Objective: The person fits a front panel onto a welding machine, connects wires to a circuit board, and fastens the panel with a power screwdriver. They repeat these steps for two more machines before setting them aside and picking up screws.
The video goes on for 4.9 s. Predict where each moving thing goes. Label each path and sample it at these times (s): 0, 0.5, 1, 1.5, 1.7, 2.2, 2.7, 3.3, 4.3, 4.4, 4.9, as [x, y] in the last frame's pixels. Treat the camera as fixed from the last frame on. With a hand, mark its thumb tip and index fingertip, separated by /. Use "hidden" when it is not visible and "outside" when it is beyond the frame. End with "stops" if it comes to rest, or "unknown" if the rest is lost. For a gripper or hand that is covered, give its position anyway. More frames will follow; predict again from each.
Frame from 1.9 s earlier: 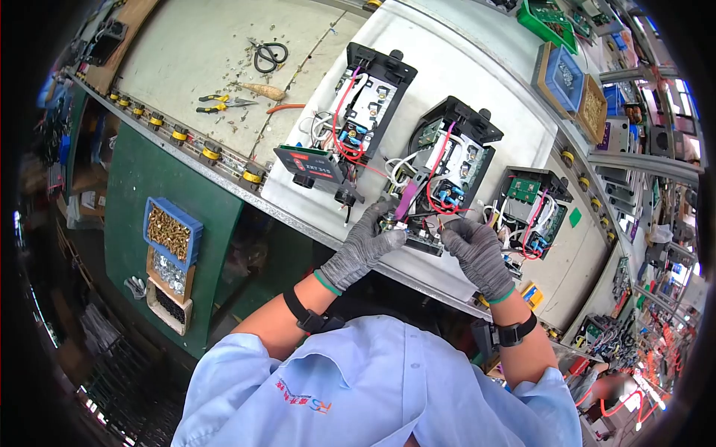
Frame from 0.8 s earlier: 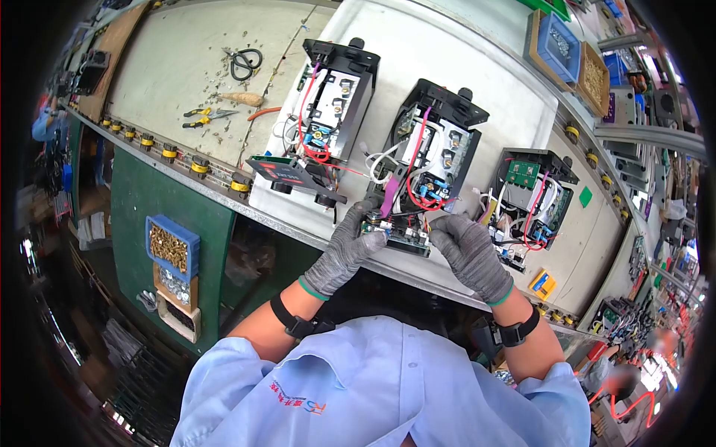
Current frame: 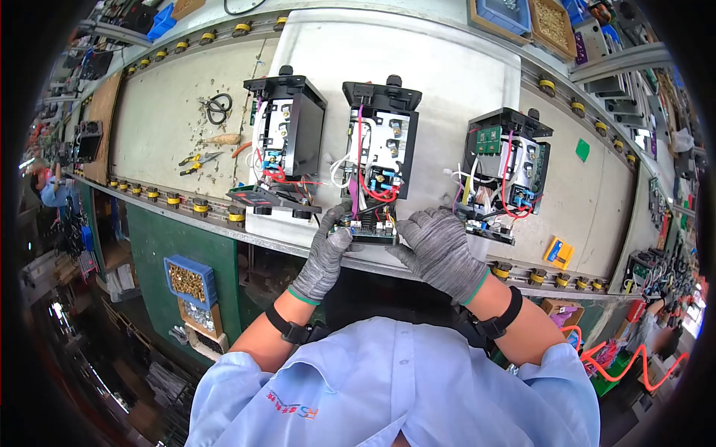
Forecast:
black welding machine: [282, 143] [282, 143] [282, 143] [282, 143] [282, 146] [280, 143] [258, 145] [259, 139] stops
black welding machine: [377, 162] [378, 160] [411, 149] [407, 137] stops
left hand: [348, 229]/[348, 205] [352, 227]/[352, 209] [395, 219]/[383, 195] [223, 217]/[255, 224] [228, 181]/[262, 196] [247, 191]/[257, 192] [251, 198]/[256, 188] [257, 206]/[253, 186] [219, 185]/[228, 184] [220, 185]/[229, 182] [231, 196]/[232, 192]
right hand: [397, 252]/[403, 229] [410, 168]/[437, 148] [431, 110]/[452, 103] [306, 244]/[320, 237] [300, 223]/[324, 219] [328, 225]/[336, 211] [251, 211]/[248, 196] [229, 186]/[230, 181] [227, 190]/[232, 179] [230, 188]/[231, 177] [242, 187]/[240, 179]

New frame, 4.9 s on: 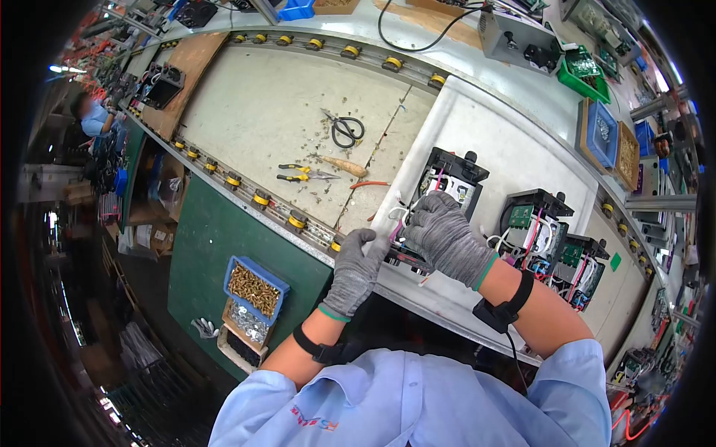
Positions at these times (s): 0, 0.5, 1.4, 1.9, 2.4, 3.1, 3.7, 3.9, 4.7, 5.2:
left hand: [382, 242]/[372, 233] [407, 259]/[399, 250] [401, 271]/[390, 248] [406, 260]/[396, 248] [404, 259]/[400, 255] stops
right hand: [417, 245]/[414, 236] [418, 236]/[417, 234] [409, 246]/[408, 241] [408, 254]/[408, 242] [437, 310]/[441, 300] [425, 284]/[420, 289] [444, 287]/[439, 293] [450, 280]/[440, 287] [455, 263]/[447, 269] [446, 263]/[442, 273]

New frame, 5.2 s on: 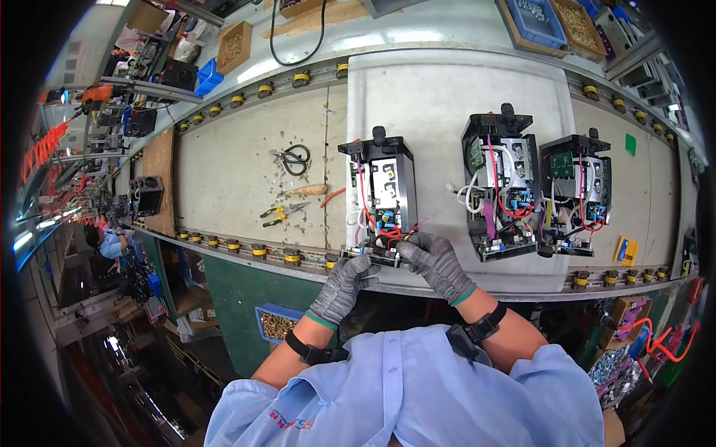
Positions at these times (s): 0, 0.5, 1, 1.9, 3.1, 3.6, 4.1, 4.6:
black welding machine: [379, 197] [380, 198] [376, 200] [368, 202] [385, 212] [398, 305] [371, 253] [365, 231]
left hand: [363, 258]/[371, 251] [363, 259]/[370, 249] [363, 258]/[370, 248] [374, 258]/[365, 244] [395, 275]/[387, 254] [391, 346]/[389, 325] [381, 313]/[376, 284] [339, 254]/[335, 240]
right hand: [402, 245]/[407, 255] [401, 261]/[406, 257] [393, 276]/[401, 254] [361, 289]/[364, 254] [419, 248]/[417, 238] [434, 311]/[431, 305] [415, 222]/[428, 201] [408, 215]/[409, 197]

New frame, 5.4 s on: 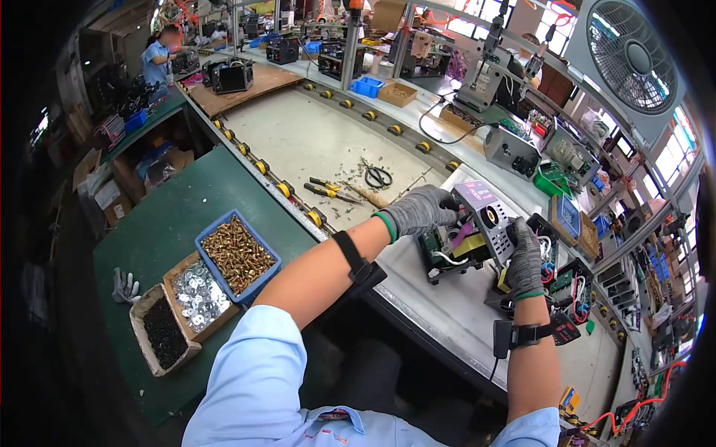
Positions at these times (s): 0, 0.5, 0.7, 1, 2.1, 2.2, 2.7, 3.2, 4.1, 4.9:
left hand: [456, 224]/[452, 214] [457, 235]/[459, 225] [457, 233]/[462, 223] [458, 234]/[455, 222] [441, 248]/[434, 238] [438, 243]/[433, 234] [476, 178]/[474, 173] [448, 222]/[439, 204] [462, 212]/[458, 206] [468, 253]/[450, 244]
right hand: [521, 222]/[507, 224] [522, 223]/[505, 222] [522, 222]/[505, 221] [522, 222]/[505, 221] [520, 224]/[505, 225] [522, 224]/[506, 225] [522, 224]/[506, 224] [518, 223]/[502, 222] [513, 232]/[500, 229] [496, 224]/[489, 231]

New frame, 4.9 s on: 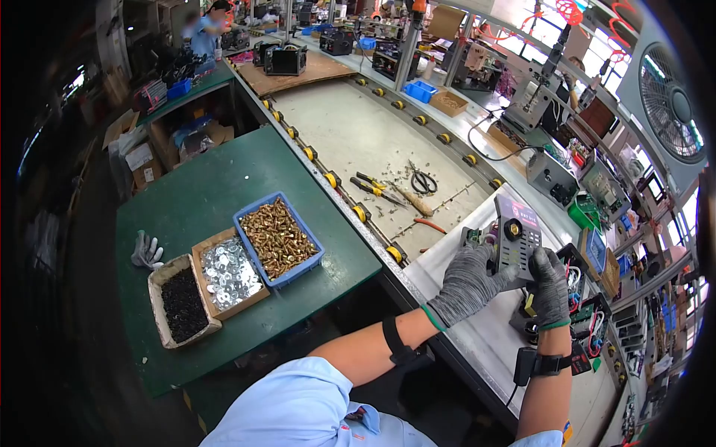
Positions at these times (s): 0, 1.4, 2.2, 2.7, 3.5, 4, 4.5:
black welding machine: [568, 285] [568, 285] [554, 298] [566, 312] [567, 328] [557, 327] [550, 330]
left hand: [512, 272]/[495, 261] [495, 249]/[483, 236] [515, 303]/[512, 299] [523, 318]/[514, 318] [542, 338]/[525, 349] [540, 321]/[538, 311] [547, 322]/[550, 316]
right hand: [541, 249]/[531, 254] [537, 268]/[539, 269] [532, 369]/[540, 361] [533, 358]/[546, 347] [593, 343]/[587, 336] [598, 347]/[593, 329] [601, 345]/[594, 326]

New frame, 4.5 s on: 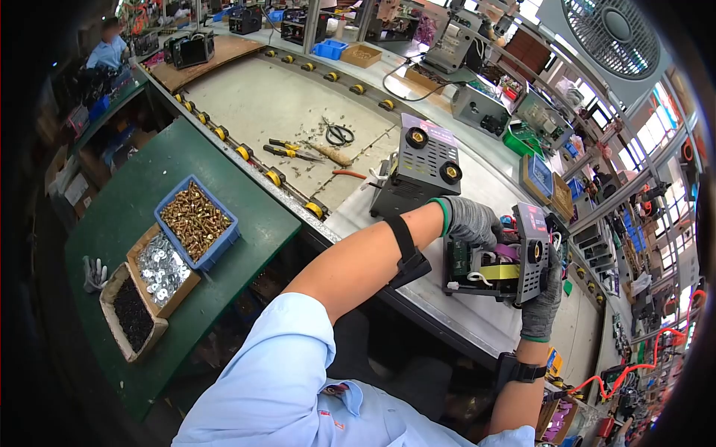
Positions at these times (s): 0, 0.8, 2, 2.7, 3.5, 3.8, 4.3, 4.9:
black welding machine: [500, 257] [495, 249] [482, 244] [493, 226] [486, 224] stops
black welding machine: [551, 264] [551, 264] [551, 264] [551, 264] [551, 264] [551, 264] [545, 267] [559, 293]
left hand: [492, 248]/[495, 243] [484, 238]/[478, 232] [503, 274]/[486, 271] [485, 237]/[469, 234] [475, 214]/[468, 223] [478, 222]/[467, 226] [521, 297]/[513, 284] [542, 324]/[535, 304]
right hand: [563, 266]/[550, 246] [541, 250]/[534, 241] [524, 238]/[515, 236] [532, 245]/[515, 243] [529, 252]/[513, 245] [523, 271]/[515, 263] [538, 297]/[537, 289] [548, 317]/[541, 319]

